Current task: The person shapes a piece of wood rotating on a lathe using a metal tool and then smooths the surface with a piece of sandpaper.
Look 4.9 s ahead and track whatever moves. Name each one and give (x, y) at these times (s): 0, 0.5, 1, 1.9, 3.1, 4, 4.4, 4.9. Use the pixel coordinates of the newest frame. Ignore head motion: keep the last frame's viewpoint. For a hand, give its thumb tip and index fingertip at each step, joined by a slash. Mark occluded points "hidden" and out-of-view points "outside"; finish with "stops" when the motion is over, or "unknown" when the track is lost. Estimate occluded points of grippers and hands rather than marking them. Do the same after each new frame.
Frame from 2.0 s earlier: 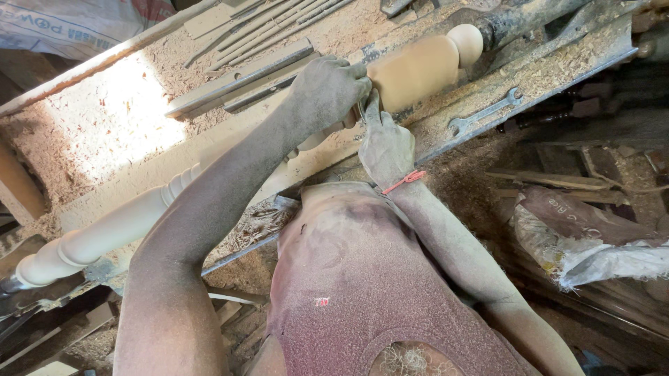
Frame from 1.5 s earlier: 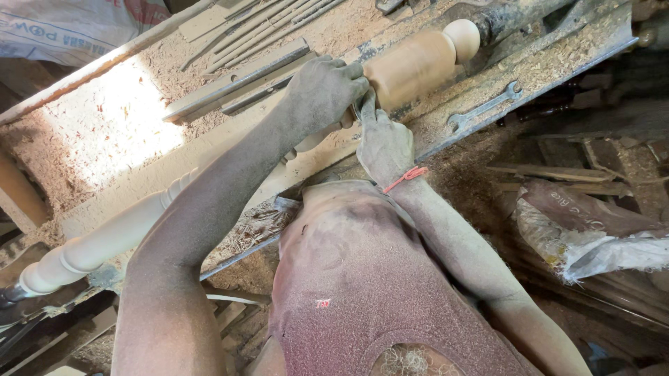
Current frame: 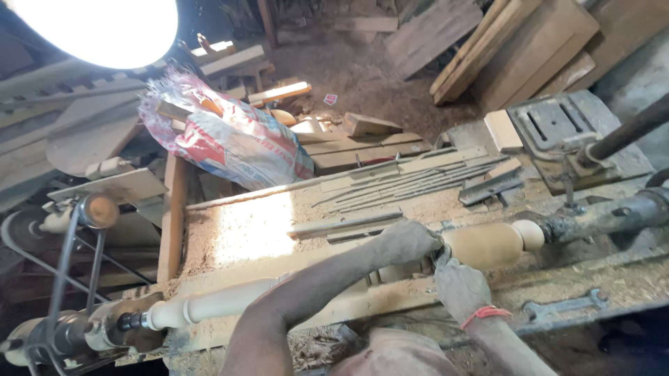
worn grey sandpaper sheet with brown backing: (440, 253) (423, 208) (423, 210) (404, 164) (417, 191) (423, 191) (438, 194) (438, 189)
left hand: (430, 253)/(431, 250) (409, 212)/(410, 210) (409, 216)/(411, 210) (389, 169)/(391, 158) (408, 204)/(422, 178) (407, 203)/(419, 181) (428, 187)/(422, 176) (426, 181)/(426, 167)
right hand: (448, 271)/(453, 254) (418, 219)/(420, 218) (394, 192)/(396, 192) (407, 193)/(408, 193) (419, 218)/(423, 189) (423, 215)/(431, 186) (443, 204)/(448, 199) (437, 197)/(453, 195)

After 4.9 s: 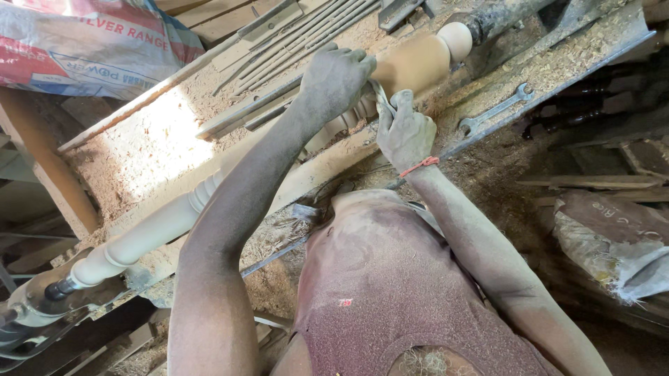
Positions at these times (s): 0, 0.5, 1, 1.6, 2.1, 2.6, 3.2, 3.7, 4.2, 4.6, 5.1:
worn grey sandpaper sheet with brown backing: (380, 96) (378, 97) (381, 97) (389, 128) (402, 129) (392, 158) (381, 163) (416, 153) (433, 140) (438, 141) (458, 143)
left hand: (366, 89)/(362, 73) (368, 85)/(361, 77) (367, 82)/(362, 76) (382, 120)/(364, 108) (393, 115)/(386, 117) (380, 147)/(384, 143) (375, 162)/(381, 150) (393, 150)/(396, 133) (430, 153)/(415, 106) (435, 157)/(406, 106) (433, 154)/(422, 114)
right hand: (382, 106)/(398, 100) (379, 106)/(393, 102) (380, 107)/(393, 101) (393, 136)/(402, 144) (415, 132)/(410, 133) (425, 155)/(421, 151) (401, 174)/(408, 157) (426, 167)/(441, 157) (450, 151)/(441, 143) (468, 153)/(458, 134) (482, 144)/(489, 116)

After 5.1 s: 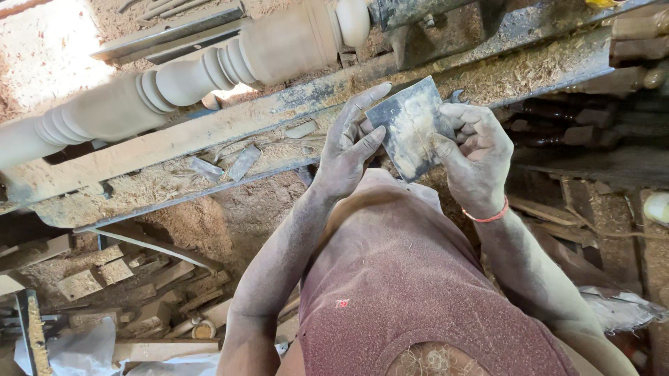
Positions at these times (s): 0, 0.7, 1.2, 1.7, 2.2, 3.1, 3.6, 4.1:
worn grey sandpaper sheet with brown backing: (411, 127) (404, 124) (406, 131) (403, 148) (413, 149) (406, 142) (391, 143) (380, 155)
left hand: (385, 133)/(384, 88) (400, 159)/(394, 109) (397, 169)/(391, 121) (398, 193)/(394, 105) (391, 148)/(392, 122) (353, 138)/(340, 103) (342, 137)/(348, 123) (359, 157)/(348, 116)
right hand: (432, 135)/(446, 108) (404, 150)/(419, 107) (402, 154)/(421, 111) (400, 162)/(415, 126) (427, 139)/(436, 130) (447, 138)/(463, 92) (420, 168)/(420, 127) (420, 162)/(409, 153)

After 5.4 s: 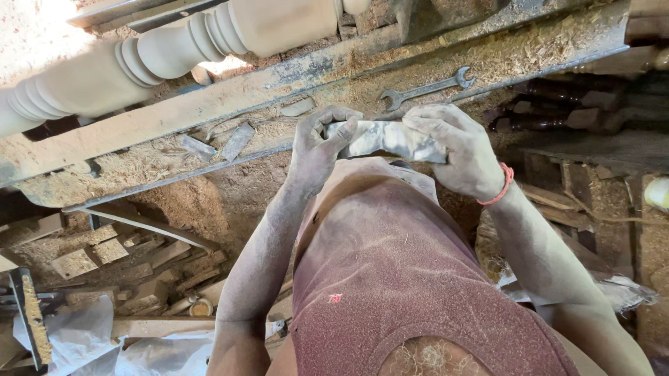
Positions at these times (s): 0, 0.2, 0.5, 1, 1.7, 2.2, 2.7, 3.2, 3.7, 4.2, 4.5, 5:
worn grey sandpaper sheet with brown backing: (387, 140) (383, 139) (383, 146) (383, 139) (379, 138) (381, 140) (376, 139) (381, 144) (381, 140) (383, 138) (386, 137) (390, 158)
left hand: (355, 122)/(359, 121) (332, 134)/(357, 134) (361, 161)/(362, 142) (369, 149)/(374, 127) (375, 149)/(375, 121) (373, 154)/(375, 122) (368, 154)/(373, 133) (363, 155)/(373, 136) (370, 158)/(378, 143) (376, 157)/(382, 142) (362, 157)/(378, 114) (392, 118)/(398, 99)
right hand: (415, 147)/(410, 119) (424, 126)/(421, 116) (417, 123)/(421, 107) (414, 112)/(424, 91) (413, 111)/(411, 105) (415, 108)/(412, 97) (403, 125)/(407, 103) (411, 140)/(415, 103) (412, 130)/(416, 104) (417, 117)/(421, 99) (418, 115)/(422, 99) (416, 133)/(434, 84)

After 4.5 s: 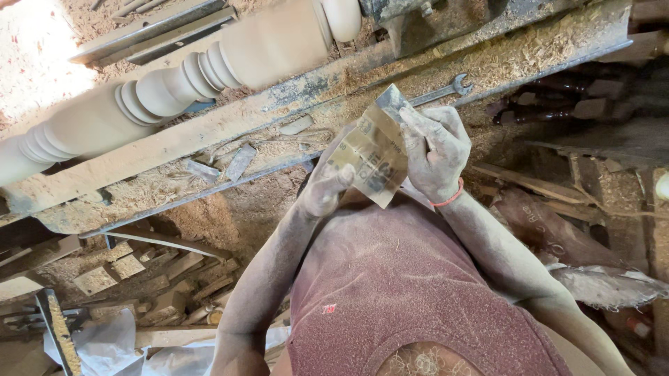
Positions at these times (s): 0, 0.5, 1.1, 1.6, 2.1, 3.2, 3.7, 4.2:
worn grey sandpaper sheet with brown backing: (374, 148) (380, 168) (386, 173) (390, 173) (395, 182) stops
left hand: (350, 172)/(365, 126) (378, 130)/(383, 109) (371, 126)/(376, 124) (364, 131)/(365, 132) (367, 148)/(373, 144) (378, 165)/(378, 149) (367, 159)/(369, 146) (367, 161)/(372, 151)
right hand: (404, 124)/(406, 110) (405, 141)/(417, 94) (405, 141)/(408, 138) (420, 143)/(417, 135) (429, 148)/(423, 145) (419, 163)/(413, 163) (424, 170)/(408, 164) (401, 164)/(396, 155)

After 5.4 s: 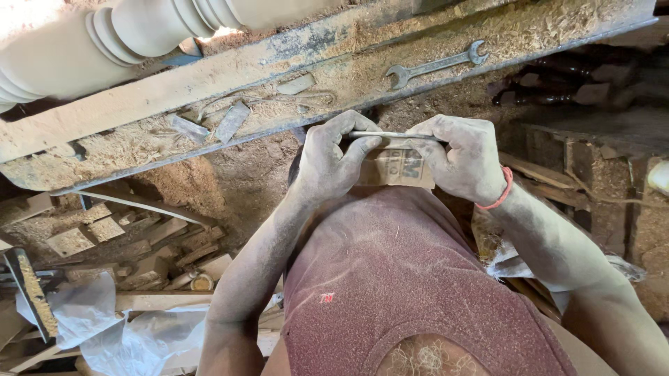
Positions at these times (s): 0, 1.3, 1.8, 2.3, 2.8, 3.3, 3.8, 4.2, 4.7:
worn grey sandpaper sheet with brown backing: (395, 159) (389, 138) (387, 128) (382, 135) (375, 123) (377, 127) (378, 126) (371, 122) (365, 112)
left hand: (375, 138)/(378, 134) (346, 130)/(356, 88) (378, 130)/(366, 85) (374, 120)/(368, 104) (367, 113)/(356, 102) (375, 125)/(365, 109) (374, 122)/(365, 100) (373, 119)/(365, 100) (367, 113)/(357, 108)
right hand: (416, 137)/(412, 132) (410, 128)/(407, 122) (404, 131)/(411, 102) (402, 138)/(388, 125) (387, 147)/(386, 126) (397, 141)/(394, 135) (405, 126)/(395, 117) (400, 121)/(402, 111) (379, 132)/(388, 108)

